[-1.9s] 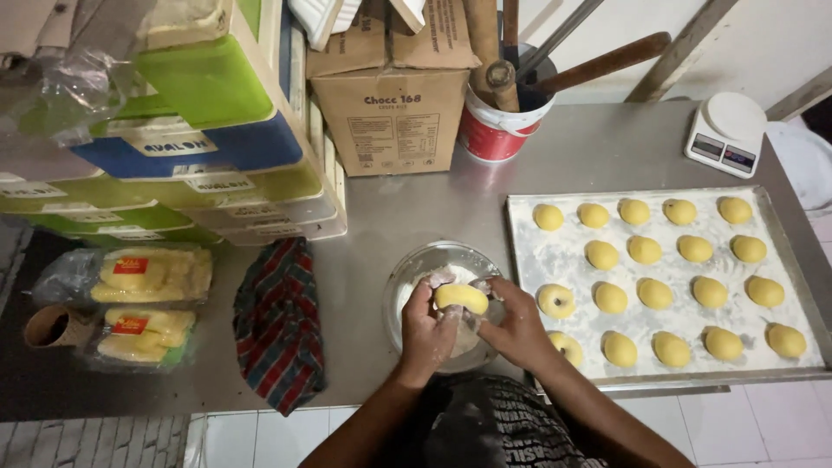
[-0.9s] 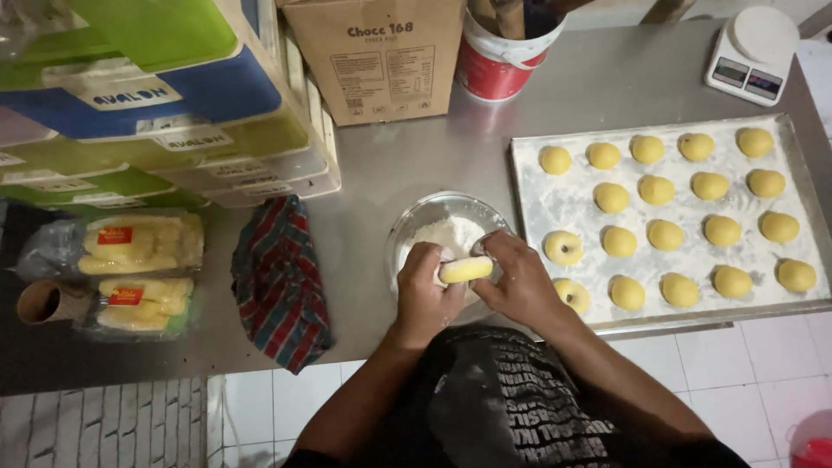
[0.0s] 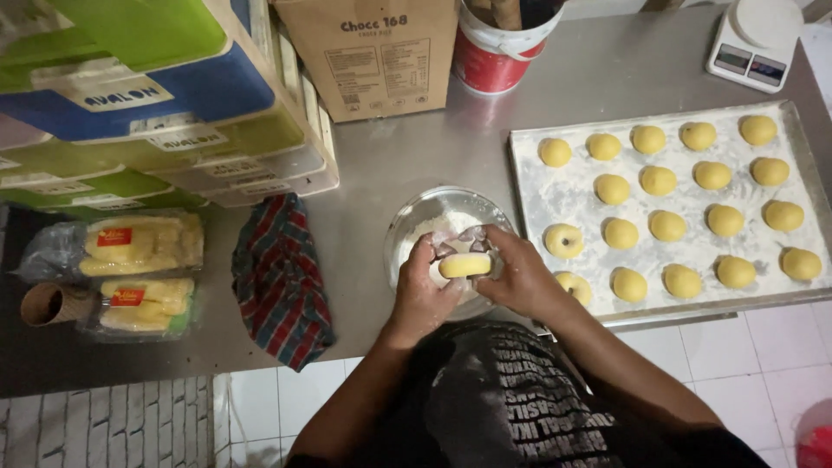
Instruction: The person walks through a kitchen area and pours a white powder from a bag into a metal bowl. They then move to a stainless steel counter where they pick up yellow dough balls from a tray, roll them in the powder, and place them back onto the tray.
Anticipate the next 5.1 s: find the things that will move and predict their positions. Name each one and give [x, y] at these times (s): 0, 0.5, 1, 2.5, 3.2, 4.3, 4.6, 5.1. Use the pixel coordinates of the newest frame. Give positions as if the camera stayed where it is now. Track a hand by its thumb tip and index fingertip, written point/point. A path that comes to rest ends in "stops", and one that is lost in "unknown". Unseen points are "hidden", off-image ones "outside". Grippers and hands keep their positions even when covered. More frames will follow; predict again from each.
yellow dough ring: [464, 265] [465, 276] [457, 266] [451, 260] [455, 280] [435, 268] [448, 263] [450, 268]
left hand: [456, 273]/[447, 246] [452, 279]/[464, 252] [455, 276]/[440, 244] [440, 269]/[440, 248] [444, 279]/[442, 260] [432, 284]/[418, 242] [450, 280]/[434, 241] [449, 279]/[442, 240]
right hand: [466, 281]/[473, 240] [454, 278]/[457, 257] [461, 287]/[475, 250] [458, 284]/[469, 259] [459, 278]/[461, 266] [448, 283]/[440, 243] [451, 279]/[453, 247] [460, 280]/[456, 240]

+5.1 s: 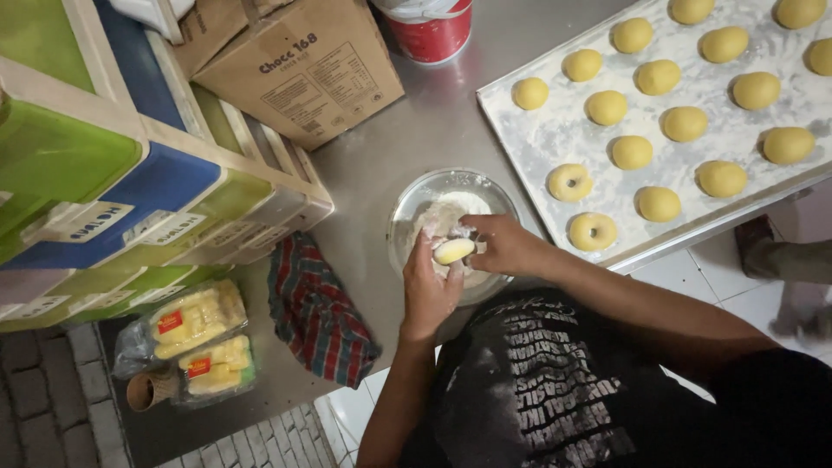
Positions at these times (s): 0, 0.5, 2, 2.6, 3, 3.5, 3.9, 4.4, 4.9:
yellow dough ring: [454, 251] [472, 248] [546, 143] stops
yellow dough piece: [529, 92] [529, 92] [529, 92] [529, 92] [529, 92] [530, 102] [530, 106] [530, 101] [510, 113]
left hand: [453, 263]/[433, 228] [456, 248]/[421, 226] [526, 114]/[518, 115] [382, 244]/[380, 232] [430, 256]/[424, 240] [445, 245]/[444, 234] [444, 244]/[444, 237] [438, 247]/[440, 239] [421, 256]/[418, 246]
right hand: [466, 260]/[450, 222] [464, 241]/[468, 234] [556, 121]/[550, 120] [569, 124]/[564, 107] [530, 135]/[536, 111] [549, 120]/[542, 100] [537, 124]/[537, 105] [525, 124]/[536, 106] [521, 103]/[515, 109]

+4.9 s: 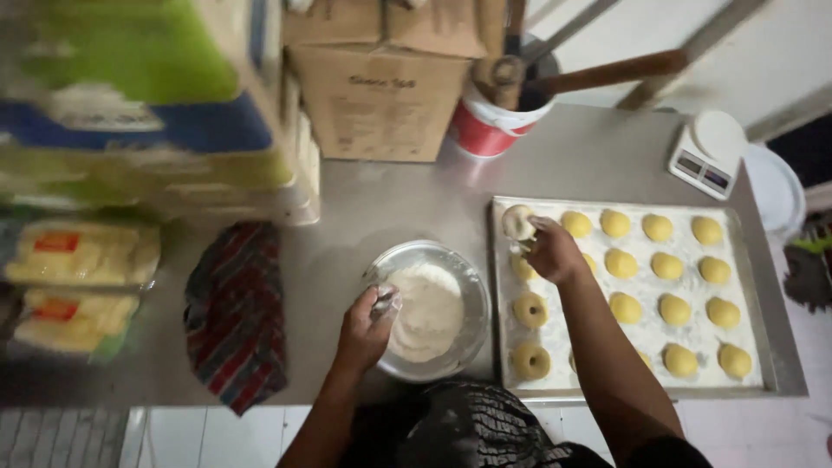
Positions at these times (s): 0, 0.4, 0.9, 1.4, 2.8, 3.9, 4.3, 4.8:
yellow dough piece: [517, 222] [425, 282] [418, 288] [456, 289] [432, 315] [441, 308] [444, 313] [450, 329]
left hand: [395, 305]/[394, 293] [368, 302]/[368, 285] [389, 309]/[383, 295] [457, 315]/[437, 289] [413, 310]/[425, 288] [416, 312]/[447, 294] [436, 334]/[441, 306] [446, 339]/[446, 318]
right hand: [530, 220]/[521, 221] [442, 304]/[438, 281] [424, 290]/[423, 292] [471, 315]/[445, 291] [460, 342]/[454, 320] [470, 339]/[455, 315] [475, 337]/[461, 309] [452, 349]/[468, 310]

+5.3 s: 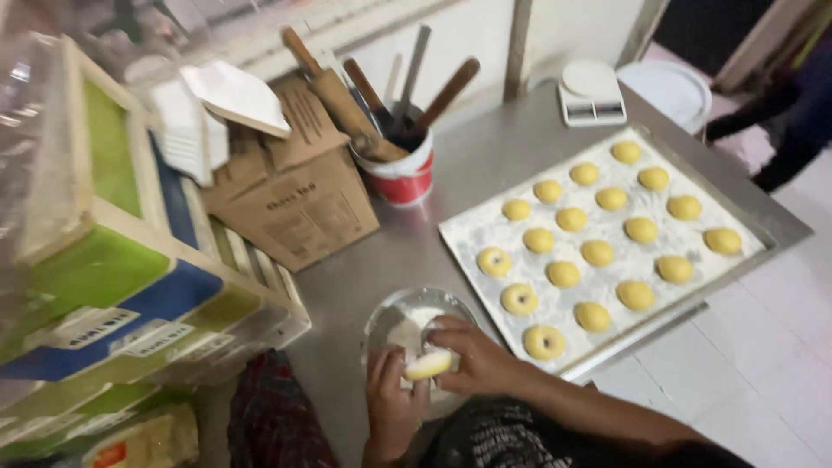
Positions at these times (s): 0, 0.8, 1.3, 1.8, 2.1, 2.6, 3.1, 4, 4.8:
yellow dough piece: [428, 365] [430, 351] [426, 358] [417, 353] [418, 347] [425, 355] [422, 363] [424, 358] [431, 363]
left hand: [415, 368]/[406, 353] [422, 360]/[414, 357] [421, 369]/[413, 345] [416, 361]/[407, 343] [416, 358]/[402, 337] [421, 363]/[413, 350] [415, 368]/[406, 360] [418, 366]/[412, 354] [428, 374]/[412, 344]
right hand: [435, 384]/[427, 346] [436, 354]/[431, 340] [435, 367]/[430, 349] [428, 364]/[417, 332] [429, 360]/[429, 338] [439, 362]/[433, 342] [437, 369]/[434, 348] [434, 371]/[429, 340] [442, 371]/[439, 352]

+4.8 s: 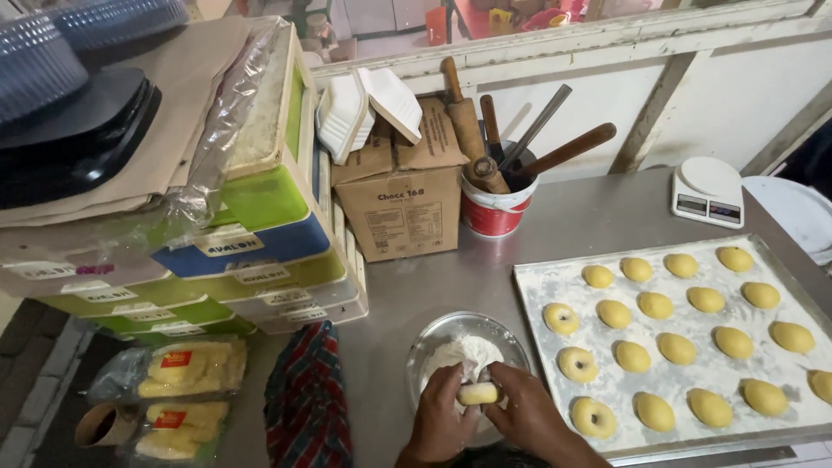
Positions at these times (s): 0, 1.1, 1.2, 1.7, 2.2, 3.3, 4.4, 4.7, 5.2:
yellow dough piece: [477, 393] [466, 382] stops
left hand: [471, 403]/[465, 368] [460, 392]/[457, 370] [461, 386]/[459, 369] [458, 389]/[457, 370] [462, 390]/[457, 367] [464, 390]/[454, 362] [458, 389]/[458, 369] [463, 388]/[454, 358] [464, 385]/[458, 361]
right hand: [486, 404]/[490, 385] [475, 395]/[481, 378] [475, 392]/[481, 379] [474, 396]/[481, 375] [472, 395]/[475, 366] [471, 392]/[474, 369] [472, 389]/[476, 367] [471, 392]/[476, 359] [473, 384]/[474, 364]

